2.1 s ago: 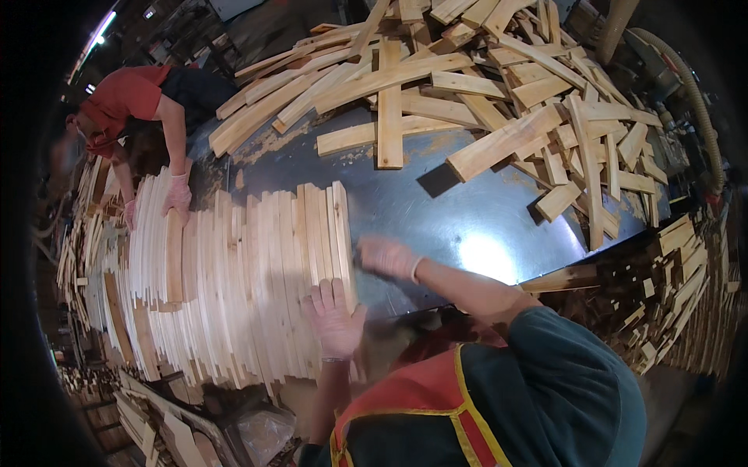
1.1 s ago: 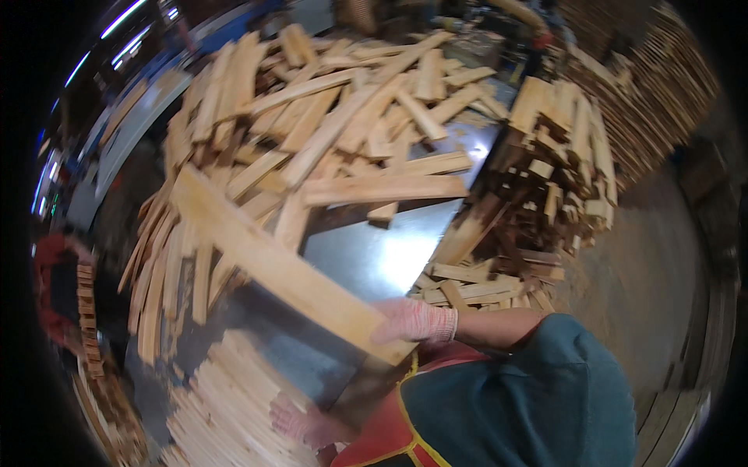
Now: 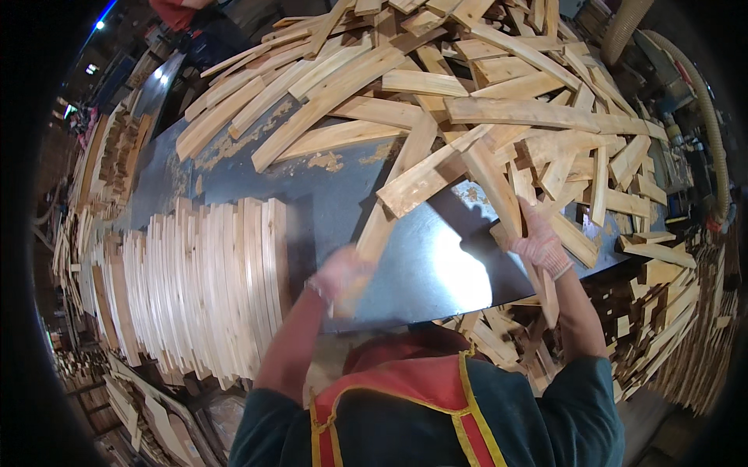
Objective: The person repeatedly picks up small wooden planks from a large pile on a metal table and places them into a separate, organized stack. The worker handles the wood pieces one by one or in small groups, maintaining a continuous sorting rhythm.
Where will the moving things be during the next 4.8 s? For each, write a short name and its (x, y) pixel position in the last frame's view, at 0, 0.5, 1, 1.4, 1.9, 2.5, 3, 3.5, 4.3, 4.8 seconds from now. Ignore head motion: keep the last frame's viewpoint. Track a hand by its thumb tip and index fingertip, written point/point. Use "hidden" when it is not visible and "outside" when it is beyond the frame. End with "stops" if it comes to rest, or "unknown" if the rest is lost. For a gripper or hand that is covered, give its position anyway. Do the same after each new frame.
wooden plank: (383, 219) (301, 268) (278, 261) hidden hidden hidden hidden hidden hidden hidden
wooden plank: (514, 228) (347, 262) (299, 258) hidden hidden hidden hidden hidden hidden hidden
wooden plank: hidden hidden (438, 131) (404, 191) (543, 206) hidden hidden hidden hidden hidden
wooden plank: hidden hidden hidden hidden hidden (505, 248) (499, 230) (417, 258) hidden hidden
bundle of wooden planks: (248, 286) (248, 286) (248, 286) (248, 286) (248, 286) (248, 286) (248, 286) (248, 286) (302, 281) (164, 182)
left hand: (372, 262)/(368, 249) (313, 326)/(307, 310) (304, 332)/(285, 308) (298, 325)/(280, 309) (300, 316)/(279, 295) (300, 326)/(282, 304) (307, 329)/(289, 306) (267, 367)/(242, 368) (290, 276)/(276, 280) (162, 239)/(119, 227)
right hand: (503, 244)/(519, 196) (329, 252)/(332, 248) (409, 134)/(412, 94) (457, 209)/(456, 187) (521, 280)/(554, 264) (571, 247)/(588, 230) (484, 260)/(523, 232) (407, 290)/(425, 253) (326, 248)/(338, 230) (230, 158)/(247, 127)

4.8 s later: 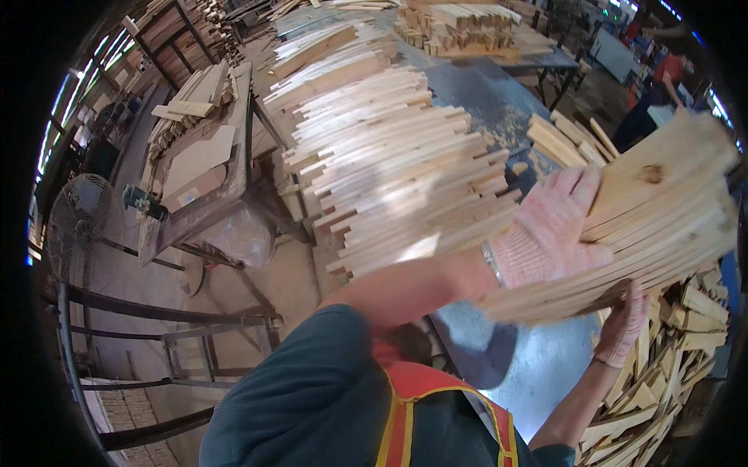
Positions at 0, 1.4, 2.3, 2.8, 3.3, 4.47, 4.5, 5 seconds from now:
bundle of wooden planks: (619, 228) (363, 114) (358, 131) (358, 131) (358, 131) hidden hidden hidden
bundle of wooden planks: (421, 216) (421, 216) (437, 240) (458, 264) (525, 136) (403, 151) stops
wooden plank: hidden hidden hidden hidden hidden (645, 375) (645, 375) (615, 420)
left hand: (593, 253)/(582, 165) (340, 88)/(339, 79) (335, 225)/(341, 239) (441, 226)/(421, 208) (465, 109)/(449, 77) (391, 149)/(410, 126) (400, 161)/(421, 138) (546, 252)/(575, 229)
right hand: (628, 283)/(635, 272) (349, 115)/(357, 118) (467, 275)/(478, 285) (503, 270)/(502, 290) (573, 189)/(580, 193) (409, 188)/(411, 187) (427, 202)/(427, 202) (591, 429)/(584, 451)

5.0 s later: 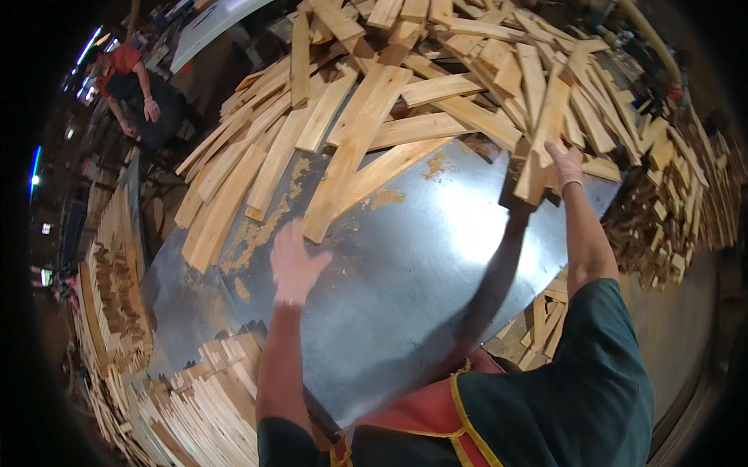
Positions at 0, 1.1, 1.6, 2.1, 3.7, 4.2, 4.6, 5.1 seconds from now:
long wooden plank: (354, 152) (298, 397) (282, 414) hidden hidden hidden hidden hidden
wooden plank: (543, 140) (317, 372) (303, 403) hidden hidden hidden hidden hidden
wooden plank: hidden (388, 314) (404, 298) (428, 258) hidden hidden hidden hidden
wooden plank: (388, 169) (388, 169) (388, 169) (388, 169) (388, 169) (431, 205) (453, 233) (379, 315)
pair of wooden planks: hidden hidden hidden hidden (567, 98) (565, 88) (541, 184) (438, 289)
left hand: (327, 261)/(295, 223) (366, 446)/(344, 422) (309, 444)/(284, 438) (381, 339)/(347, 313) (352, 416)/(319, 409) (449, 288)/(414, 261) (447, 311)/(449, 285) (411, 391)/(382, 374)
right hand: (538, 145)/(562, 144) (357, 418)/(349, 399) (357, 322)/(350, 300) (466, 140)/(474, 116) (459, 204)/(461, 187) (534, 131)/(557, 113) (537, 221)/(538, 206) (445, 314)/(447, 296)

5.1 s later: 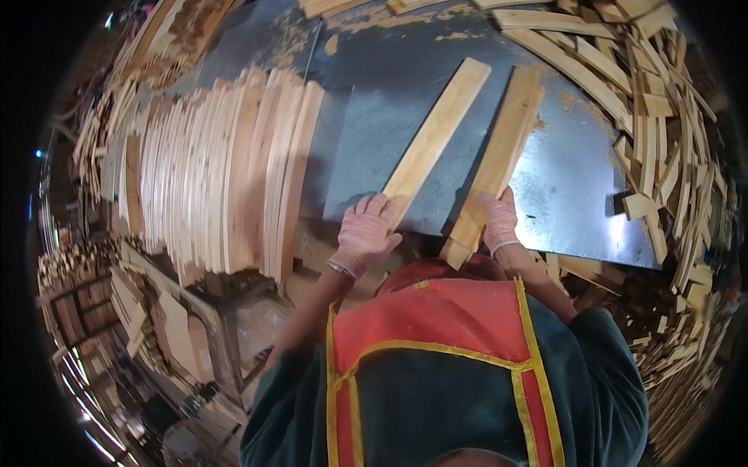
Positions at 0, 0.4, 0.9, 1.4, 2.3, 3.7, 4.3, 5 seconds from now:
wooden plank: (432, 138) (416, 132) (253, 156) (243, 192) hidden hidden hidden hidden
pair of wooden planks: (497, 161) (472, 153) (298, 163) (288, 156) hidden hidden hidden hidden
pair of wooden planks: hidden hidden hidden hidden hidden (612, 116) (403, 127) (331, 138)
wooden plank: hidden hidden hidden hidden hidden (645, 196) (435, 153) hidden
left hand: (393, 229)/(385, 192) (391, 214)/(372, 175) (297, 199)/(275, 181) (246, 190)/(243, 166) (230, 141)/(196, 118) (609, 134)/(606, 135) (389, 219)/(361, 206) (351, 170)/(331, 136)
right hand: (478, 192)/(489, 183) (466, 179)/(480, 162) (304, 174)/(304, 185) (314, 212)/(296, 180) (634, 205)/(641, 201) (648, 193)/(657, 183) (439, 143)/(445, 134) (628, 208)/(632, 204)

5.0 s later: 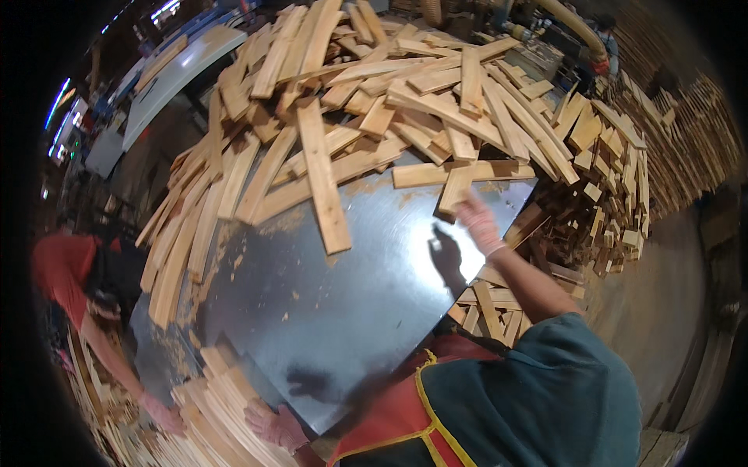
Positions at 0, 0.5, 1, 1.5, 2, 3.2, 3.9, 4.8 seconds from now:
wooden plank: (323, 175) (316, 167) (326, 227) (296, 354) (262, 405) hidden hidden hidden
wooden plank: (503, 117) (502, 122) (469, 166) (365, 234) (364, 235) (316, 384) (263, 420) hidden
knotted wooden plank: (471, 82) (471, 82) (471, 82) (471, 82) (471, 82) (324, 259) (276, 392) hidden
wooden plank: hidden hidden hidden (363, 167) (363, 167) (363, 167) (363, 167) (340, 201)
left hand: (281, 409)/(250, 401) (346, 222)/(306, 209) (355, 292)/(342, 272) (343, 415)/(320, 395) (314, 392)/(279, 383) (361, 431)/(330, 420) (321, 438)/(290, 436) (344, 241)/(311, 216)
right hand: (455, 210)/(457, 197) (499, 119)/(517, 114) (464, 182)/(472, 162) (367, 248)/(371, 239) (404, 187)/(407, 196) (355, 268)/(339, 239) (294, 400)/(286, 386) (531, 134)/(532, 134)

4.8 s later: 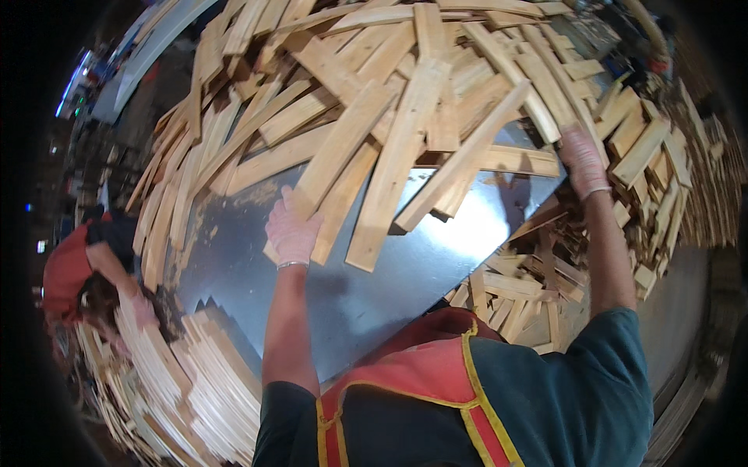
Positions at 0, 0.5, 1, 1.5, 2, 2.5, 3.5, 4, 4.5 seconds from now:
wooden plank: (331, 161) (325, 293) (259, 358) hidden hidden hidden hidden hidden hidden
wooden plank: (552, 96) (458, 198) (297, 329) (247, 372) hidden hidden hidden hidden hidden
wooden plank: (400, 163) (400, 163) (400, 163) (407, 161) (299, 209) (304, 256) (258, 367) hidden hidden
wooden plank: hidden hidden hidden (329, 84) (325, 87) (310, 201) (279, 296) (233, 360) (322, 360)
wooden plank: hidden hidden hidden hidden hidden (295, 168) (298, 204) (282, 351) (242, 364)
left hand: (319, 219)/(285, 189) (327, 342)/(326, 327) (292, 395)/(267, 387) (294, 387)/(261, 377) (334, 295)/(305, 279) (334, 317)/(327, 306) (332, 353)/(298, 343) (278, 416)/(280, 389) (305, 416)/(298, 392)
right hand: (567, 127)/(569, 125) (471, 177)/(470, 162) (299, 335)/(298, 331) (396, 177)/(416, 156) (356, 124)/(368, 96) (326, 214)/(327, 182) (303, 184)/(320, 167) (284, 356)/(285, 336) (356, 330)/(321, 299)

